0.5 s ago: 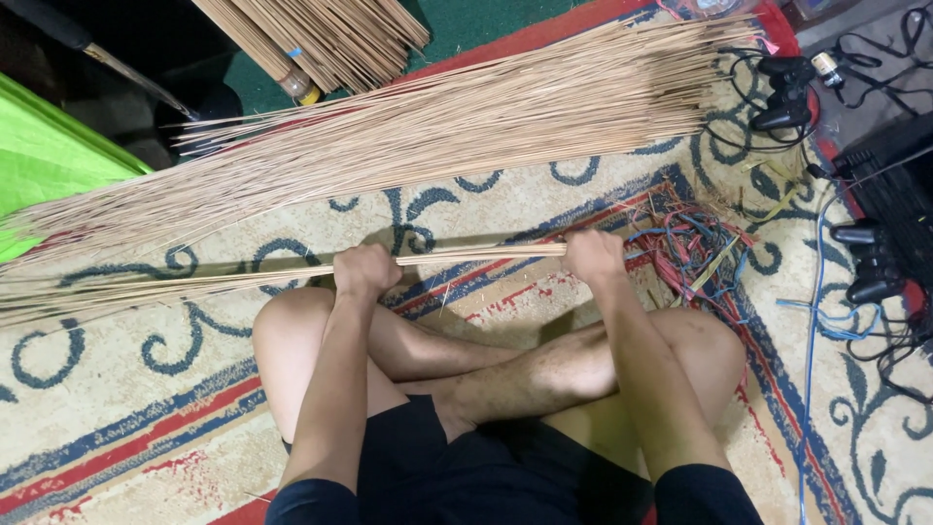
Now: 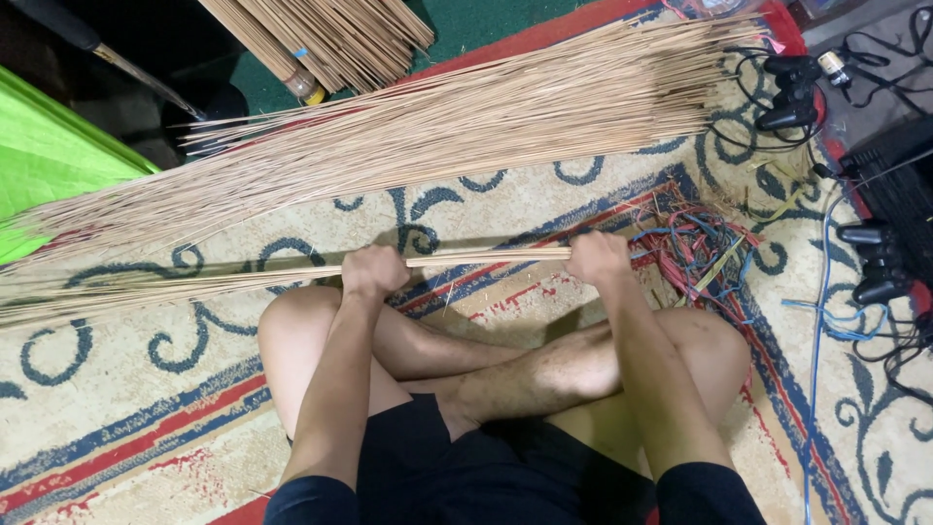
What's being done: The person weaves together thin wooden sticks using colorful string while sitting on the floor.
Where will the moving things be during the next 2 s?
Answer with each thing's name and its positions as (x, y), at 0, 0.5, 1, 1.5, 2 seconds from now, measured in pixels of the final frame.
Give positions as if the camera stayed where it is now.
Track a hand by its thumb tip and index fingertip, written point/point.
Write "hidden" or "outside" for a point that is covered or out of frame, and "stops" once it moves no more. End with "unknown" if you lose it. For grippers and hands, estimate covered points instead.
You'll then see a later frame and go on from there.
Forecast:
right hand: (577, 265)/(579, 263) (572, 248)/(575, 239) (618, 203)/(612, 188) (618, 200)/(591, 203) (535, 251)/(546, 250)

